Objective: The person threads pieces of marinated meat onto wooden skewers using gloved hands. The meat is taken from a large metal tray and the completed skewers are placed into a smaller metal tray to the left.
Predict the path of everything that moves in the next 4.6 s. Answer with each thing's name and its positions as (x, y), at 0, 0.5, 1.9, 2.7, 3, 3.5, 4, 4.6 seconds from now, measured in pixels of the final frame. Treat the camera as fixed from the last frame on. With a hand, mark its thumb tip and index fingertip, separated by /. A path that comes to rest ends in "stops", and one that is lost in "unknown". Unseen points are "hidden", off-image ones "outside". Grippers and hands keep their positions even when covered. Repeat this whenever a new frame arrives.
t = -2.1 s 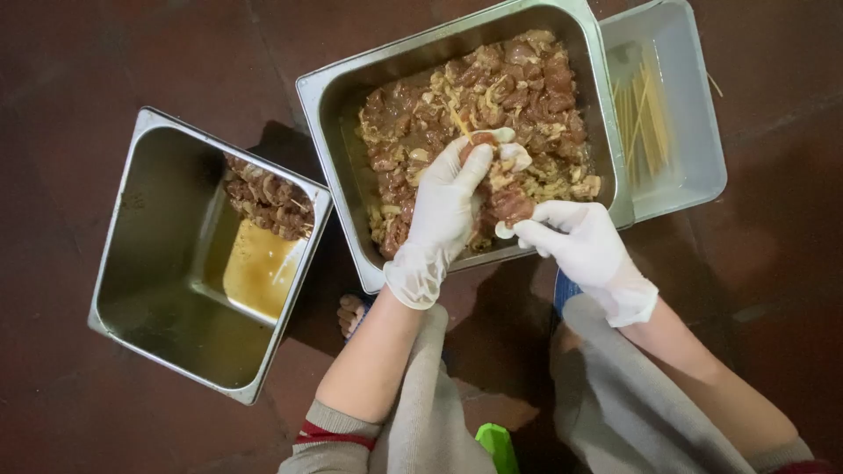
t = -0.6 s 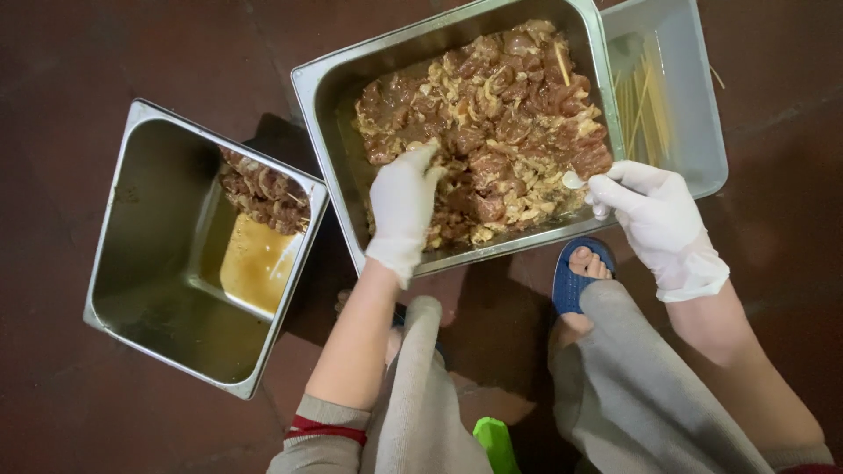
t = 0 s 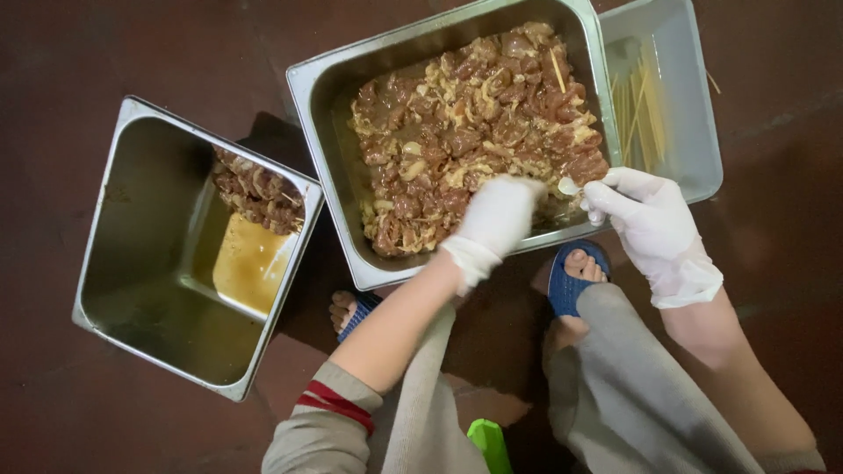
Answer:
wooden skewer loaded with meat: (574, 132) (514, 184) (493, 190) (494, 199) (492, 196) (484, 194) (471, 190) (475, 191)
pale fatty meat piece: hidden (461, 136) (427, 131) (433, 146) (460, 156) (468, 161) (458, 151) (450, 155)
left hand: (512, 206)/(551, 192) (455, 146)/(450, 118) (429, 133)/(401, 107) (419, 152)/(426, 122) (440, 172)/(467, 147) (481, 177)/(415, 112) (464, 162)/(473, 147) (481, 169)/(474, 144)
right hand: (588, 189)/(588, 209) (552, 224)/(568, 244) (523, 233)/(530, 245) (530, 235)/(531, 230) (526, 238)/(530, 242) (511, 237)/(524, 257) (495, 239)/(495, 243) (497, 234)/(502, 235)

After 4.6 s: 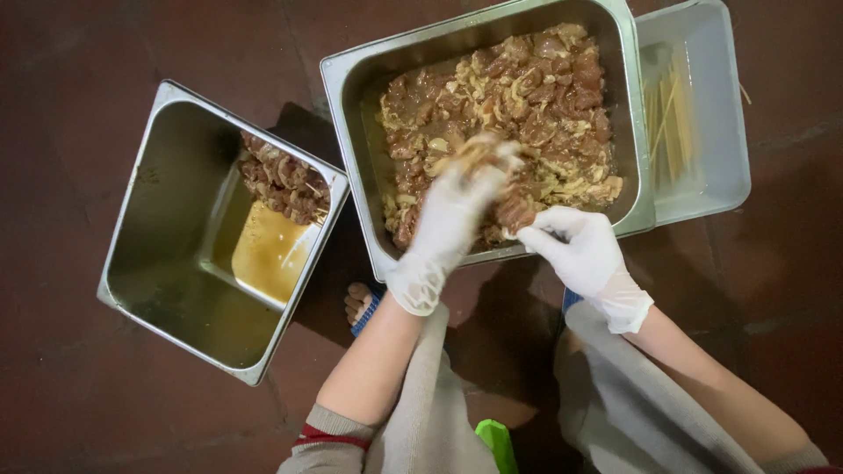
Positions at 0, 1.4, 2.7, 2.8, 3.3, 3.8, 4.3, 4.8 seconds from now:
wooden skewer loaded with meat: (501, 190) (526, 181) (512, 187) (509, 187) (510, 191) (510, 184) (491, 180) (502, 184)
pale fatty meat piece: (479, 153) (499, 150) hidden hidden hidden hidden hidden hidden
brown marinated meat piece: hidden (474, 125) (473, 136) (471, 139) (466, 144) (479, 140) (470, 139) (490, 162)
left hand: (511, 167)/(503, 143) (471, 133)/(476, 115) (470, 144)/(473, 118) (454, 134)/(455, 106) (448, 131)/(446, 120) (478, 135)/(487, 122) (498, 148)/(498, 128) (507, 171)/(504, 158)
right hand: (520, 234)/(525, 235) (569, 221)/(571, 225) (551, 235)/(552, 234) (548, 236)/(549, 239) (551, 234)/(554, 242) (535, 230)/(540, 244) (515, 235)/(519, 236) (518, 234)/(522, 231)

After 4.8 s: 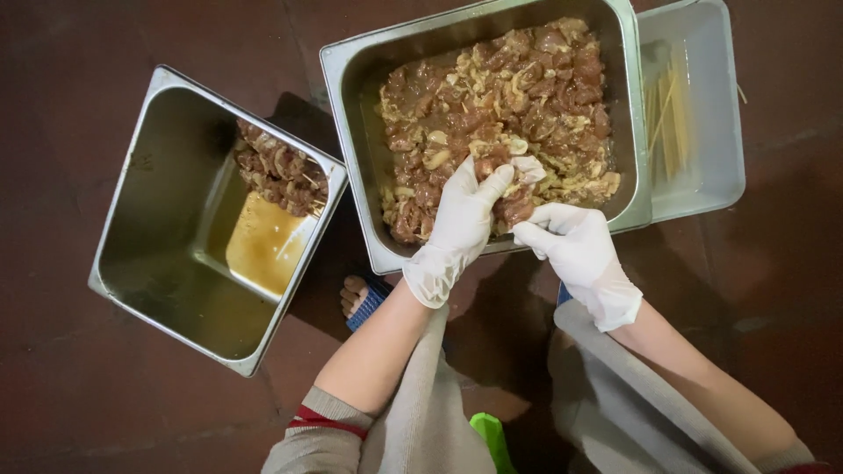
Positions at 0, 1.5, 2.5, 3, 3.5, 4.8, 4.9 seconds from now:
wooden skewer loaded with meat: (502, 178) (468, 180) (277, 159) (277, 159) (277, 159) hidden hidden
wooden skewer with a few meat pieces: hidden hidden hidden (662, 115) (660, 114) (549, 160) (538, 168)
left hand: (507, 165)/(504, 152) (467, 145)/(458, 123) (309, 97)/(308, 75) (446, 111)/(465, 105) (457, 115)/(465, 97) (508, 164)/(508, 132) (512, 170)/(504, 131)
right hand: (516, 228)/(521, 225) (499, 227)/(501, 232) (657, 148)/(650, 162) (660, 148)/(659, 146) (662, 147)/(658, 143) (576, 197)/(563, 166) (566, 189)/(550, 169)

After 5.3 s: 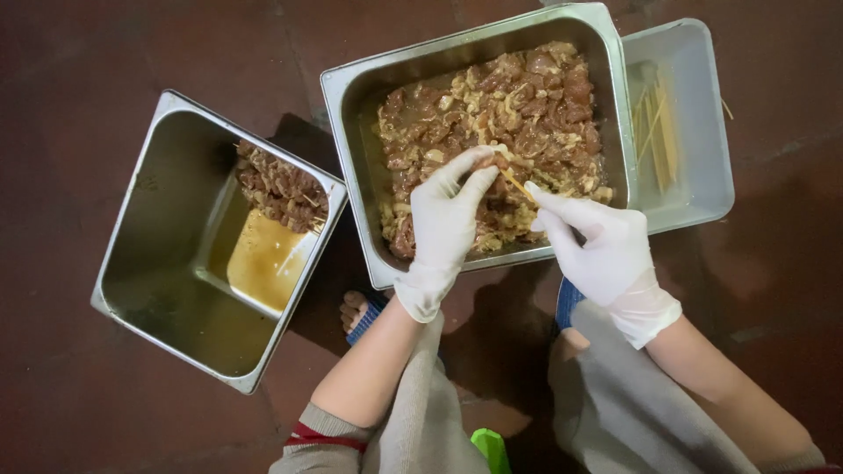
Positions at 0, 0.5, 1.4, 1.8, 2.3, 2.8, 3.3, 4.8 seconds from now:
reddish marinated meat chunk: (493, 171) (510, 170) (491, 169) (503, 180) (500, 178) (526, 204) hidden (533, 209)
left hand: (499, 166)/(490, 147) (467, 156)/(508, 171) (475, 168)/(479, 160) (493, 169)/(499, 152) (485, 179)/(490, 152) (509, 200)/(534, 177) (539, 210)/(549, 187) (467, 136)/(464, 107)
right hand: (543, 213)/(529, 193) (537, 208)/(532, 193) (531, 223)/(513, 192) (535, 226)/(517, 197) (534, 224)/(520, 197) (534, 221)/(518, 221) (530, 222)/(525, 222) (544, 228)/(543, 214)

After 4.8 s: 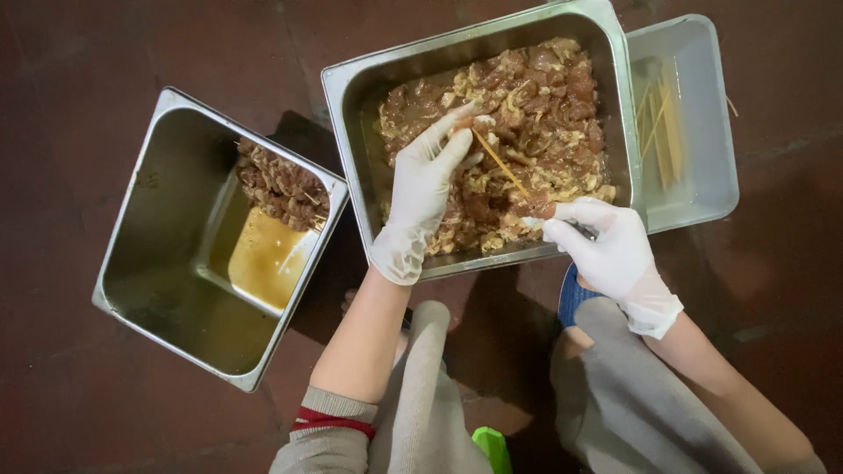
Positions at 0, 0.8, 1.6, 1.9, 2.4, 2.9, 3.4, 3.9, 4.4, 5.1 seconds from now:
wooden skewer with a few meat pieces: (508, 176) (508, 187) (504, 191) (506, 191) (508, 200) (503, 197) (503, 192) (500, 182) (513, 171) (501, 191)
small marinated meat strip: (468, 125) (485, 159) (470, 147) (468, 156) (469, 166) (468, 161) (502, 181) (516, 200) (521, 191) hidden
left hand: (470, 133)/(467, 104) (455, 132)/(490, 140) (462, 140)/(456, 101) (456, 156)/(450, 95) (448, 143)/(464, 122) (453, 136)/(464, 132) (502, 164)/(501, 165) (518, 187)/(509, 182) (467, 159)/(470, 139) (462, 146)/(464, 127)
right hand: (547, 226)/(546, 212) (541, 230)/(540, 223) (543, 237)/(541, 234) (546, 237)/(543, 231) (547, 241)/(546, 238) (537, 239)/(536, 238) (534, 238)/(534, 240) (525, 231)/(526, 224) (532, 223)/(533, 218) (537, 241)/(539, 237)

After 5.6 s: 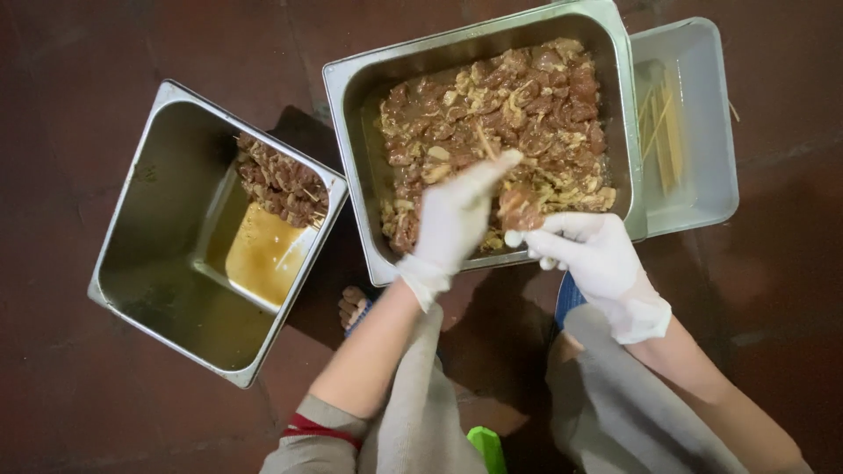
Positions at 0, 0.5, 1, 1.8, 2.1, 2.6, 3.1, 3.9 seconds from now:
wooden skewer with a few meat pieces: (506, 184) (503, 187) (503, 198) (505, 202) (501, 197) (496, 192) (499, 183) (508, 181)
pale fatty meat strip: (503, 174) (489, 170) (470, 161) (472, 165) (485, 172) (497, 176) (503, 187) (517, 188)
left hand: (495, 181)/(520, 161) (513, 181)/(501, 155) (477, 164)/(476, 141) (458, 165)/(465, 137) (471, 181)/(487, 154) (489, 157)/(489, 152) (531, 191)/(526, 166) (454, 145)/(458, 125)

